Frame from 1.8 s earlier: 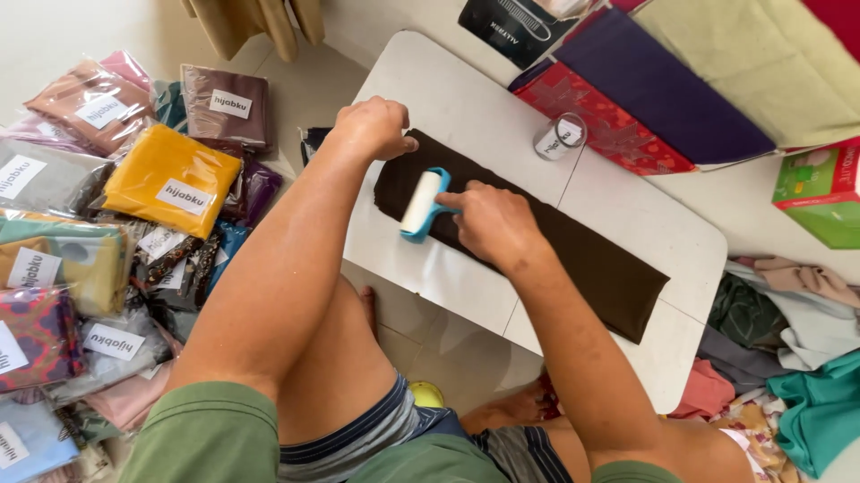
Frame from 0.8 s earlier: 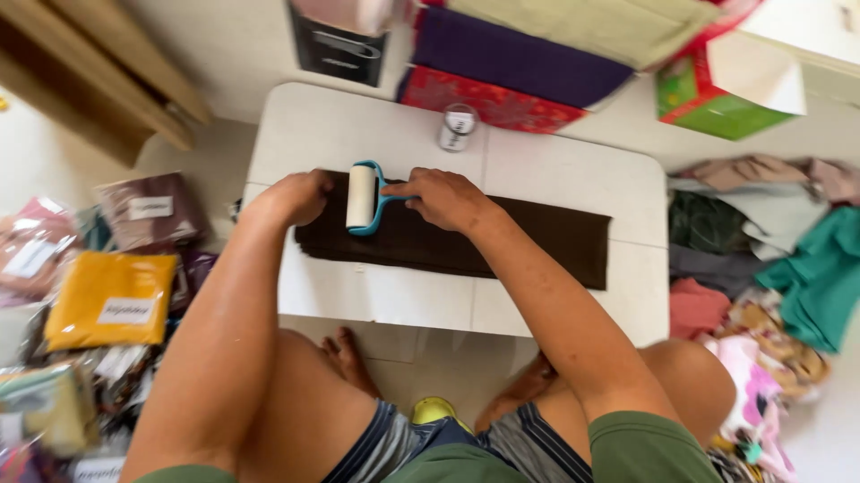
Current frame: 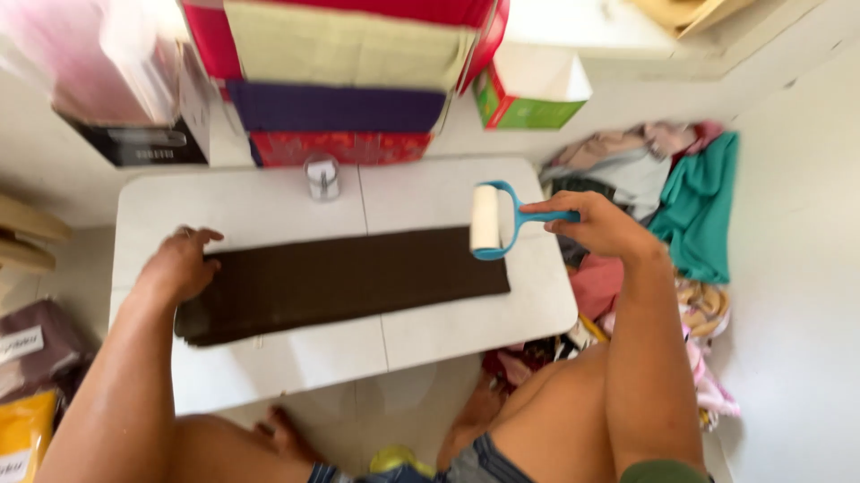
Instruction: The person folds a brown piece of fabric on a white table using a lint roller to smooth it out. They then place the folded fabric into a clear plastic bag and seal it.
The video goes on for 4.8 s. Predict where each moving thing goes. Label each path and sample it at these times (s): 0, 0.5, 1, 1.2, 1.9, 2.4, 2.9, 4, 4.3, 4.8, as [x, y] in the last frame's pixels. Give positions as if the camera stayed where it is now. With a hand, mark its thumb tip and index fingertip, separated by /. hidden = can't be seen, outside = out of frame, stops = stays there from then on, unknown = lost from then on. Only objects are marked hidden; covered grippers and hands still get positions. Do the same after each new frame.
dark brown fabric: [349, 280] [349, 280] [349, 280] [349, 280] [359, 277] [360, 255] [351, 262] [351, 272] stops
blue lint roller: [508, 219] [541, 77] [551, 99] [551, 99] [551, 99] [551, 99] [551, 99] [515, 84] [415, 247] [457, 237]
left hand: [208, 269]/[216, 240] [218, 284]/[224, 261] [213, 276]/[225, 263] [216, 283]/[226, 265] [201, 279]/[199, 267] [200, 300]/[212, 301] [208, 299]/[219, 274] [231, 310]/[231, 289] [225, 307]/[221, 279] [221, 305]/[215, 282]
right hand: [556, 232]/[523, 209] [548, 112]/[559, 80] [538, 106]/[600, 52] [455, 166]/[465, 137] [515, 238]/[509, 231] [513, 263]/[502, 249] [465, 269]/[458, 241] [534, 104]/[545, 73] [441, 247]/[420, 236] [486, 243]/[463, 226]

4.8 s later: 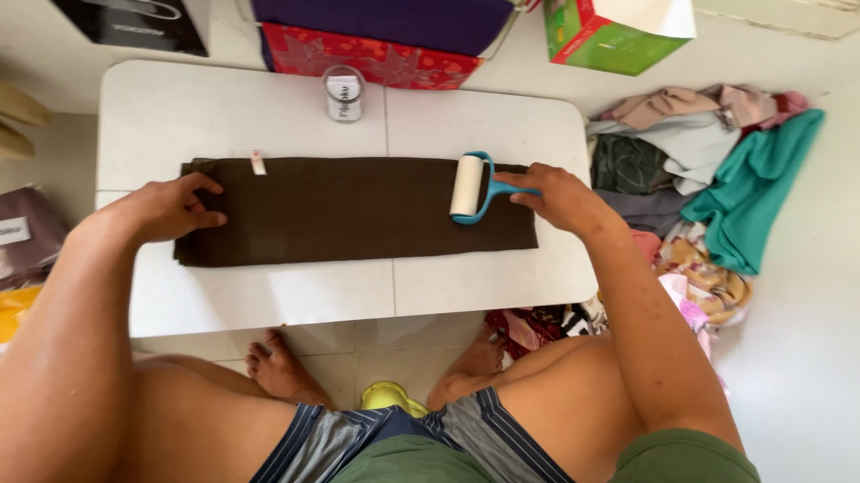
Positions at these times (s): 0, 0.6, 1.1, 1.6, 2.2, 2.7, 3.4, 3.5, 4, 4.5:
blue lint roller: [486, 188] [526, 163] [455, 196] [516, 199] [538, 206] [430, 208] [547, 207] [520, 196] [331, 227] [245, 229]
left hand: [217, 222]/[212, 195] [217, 218]/[210, 198] [223, 221]/[215, 201] [224, 218]/[215, 200] [225, 223]/[216, 197] [229, 240]/[222, 237] [209, 249]/[189, 246] [205, 234]/[192, 224] [198, 200]/[182, 187] [188, 188]/[173, 178]
right hand: [519, 201]/[497, 177] [557, 184]/[539, 157] [487, 207]/[465, 189] [554, 216]/[535, 190] [576, 224]/[557, 201] [461, 223]/[446, 200] [584, 227]/[564, 201] [556, 220]/[538, 189] [352, 233]/[336, 222] [257, 226]/[242, 217]

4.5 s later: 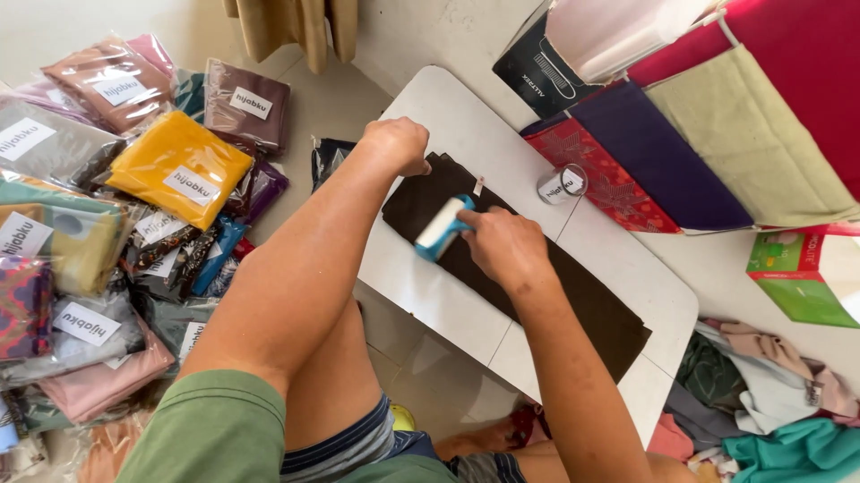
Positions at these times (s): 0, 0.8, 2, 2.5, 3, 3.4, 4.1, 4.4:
blue lint roller: [450, 227] [534, 238] [568, 266] [682, 336] [654, 336] [655, 328] outside outside
left hand: [423, 168]/[413, 152] [429, 173]/[417, 155] [415, 198]/[417, 176] [415, 184]/[411, 169] [430, 202]/[418, 189] [434, 201]/[421, 188] [426, 193]/[420, 179] [438, 199]/[430, 178]
right hand: [473, 235]/[460, 219] [561, 256]/[548, 237] [596, 283]/[580, 263] [704, 365]/[703, 341] [670, 353]/[675, 349] [662, 346]/[673, 341] outside [859, 302]/outside

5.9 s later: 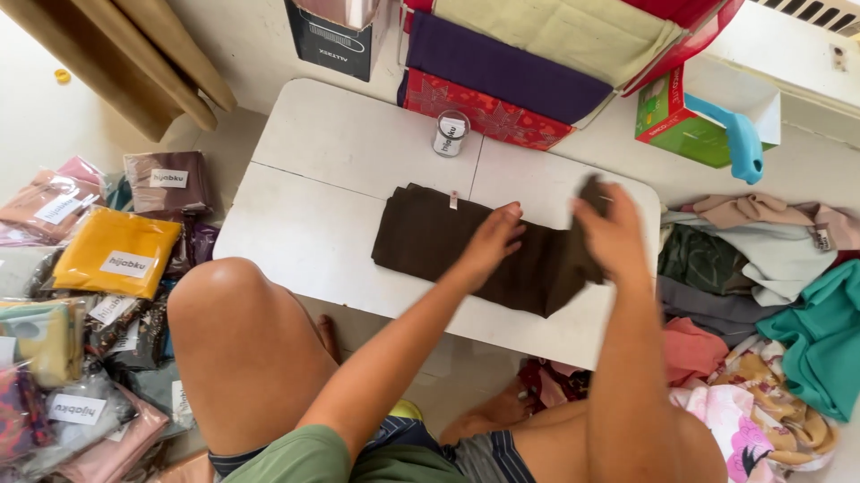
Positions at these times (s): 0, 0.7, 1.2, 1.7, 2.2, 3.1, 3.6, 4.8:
dark brown fabric: [500, 258] [466, 244] [453, 246] stops
blue lint roller: [727, 127] [727, 127] [727, 127] [727, 127] [762, 92] [416, 223] [397, 209] [476, 220]
left hand: [511, 208]/[516, 203] [429, 182]/[423, 181] [449, 244]/[448, 204] [440, 255]/[444, 192] [396, 223]/[402, 219] [375, 227]/[377, 221] [365, 223]/[367, 216] [381, 237]/[389, 228]
right hand: [575, 201]/[588, 191] [528, 204]/[534, 201] [469, 240]/[486, 208] [515, 196]/[536, 154] [776, 125]/[797, 113] [438, 233]/[423, 213] [423, 218]/[408, 202] [504, 234]/[488, 214]

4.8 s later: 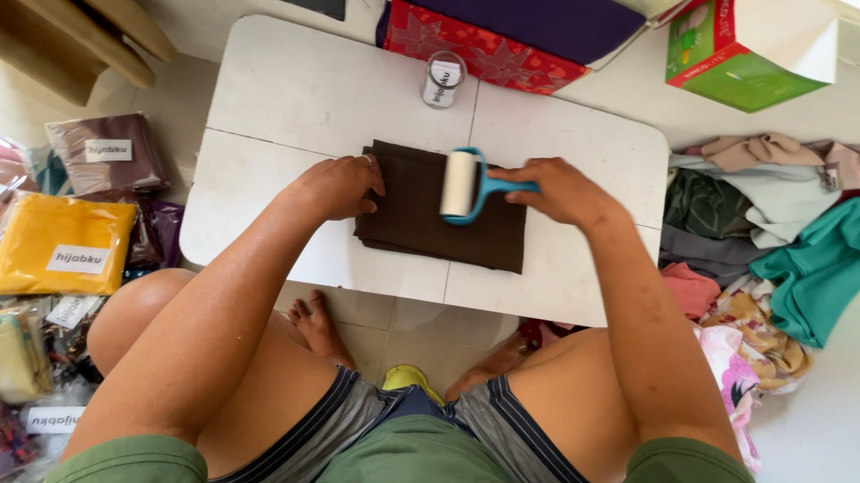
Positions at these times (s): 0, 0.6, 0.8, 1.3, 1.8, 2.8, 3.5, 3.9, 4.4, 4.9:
blue lint roller: [478, 185] [498, 228] [548, 238] [446, 234] [399, 224] [538, 251] [566, 218] [467, 182] [389, 162] [534, 191]
left hand: [369, 209]/[376, 197] [360, 237]/[374, 170] [361, 235]/[378, 170] [357, 193]/[367, 156] [360, 190]/[368, 164] [363, 215]/[377, 190] [343, 230]/[371, 205] [348, 273]/[372, 245] [362, 254]/[366, 234] [384, 238]/[387, 210]
right hand: [509, 200]/[490, 177] [525, 239]/[506, 221] [580, 247]/[558, 230] [471, 247]/[454, 226] [425, 236]/[404, 217] [565, 264]/[543, 244] [590, 240]/[574, 215] [496, 194]/[481, 173] [418, 174]/[400, 151] [565, 209]/[540, 185]

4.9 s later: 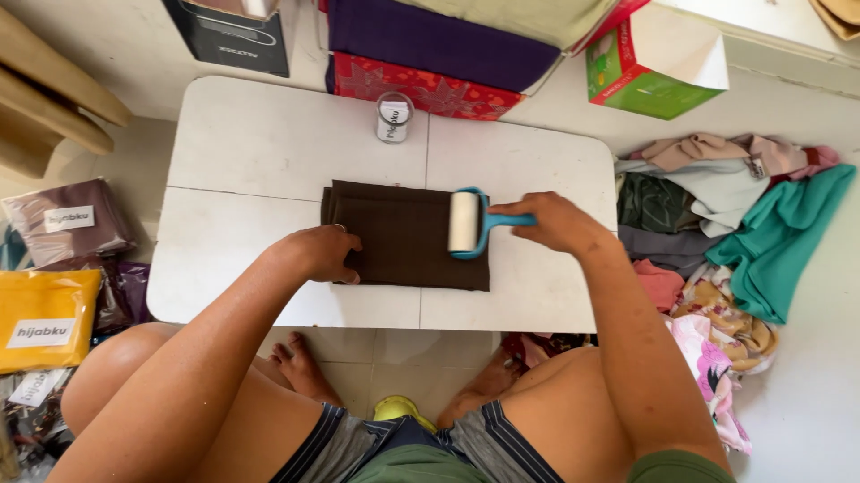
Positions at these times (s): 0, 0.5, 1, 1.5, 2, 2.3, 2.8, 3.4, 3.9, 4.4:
dark brown fabric: [406, 236] [406, 236] [406, 236] [407, 257] [427, 182] [418, 226] [409, 240] stops
blue lint roller: [481, 221] [731, 69] [679, 99] [679, 99] [679, 99] [679, 99] [679, 99] [679, 99] [517, 124] [495, 224]
left hand: [350, 281]/[352, 253] [367, 233]/[379, 185] [358, 235]/[378, 196] [364, 238]/[381, 213] [362, 201]/[380, 195] [372, 285]/[354, 264] [351, 265]/[370, 217] [355, 261]/[367, 218] [351, 251]/[357, 212] [336, 266]/[347, 218]
right hand: [517, 233]/[491, 213] [715, 139]/[753, 84] [609, 108]/[688, 73] [462, 238]/[463, 218] [503, 240]/[494, 223] [475, 270]/[484, 257] [472, 254]/[466, 212] [630, 101]/[713, 59] [551, 151]/[557, 113] [528, 232]/[510, 213]

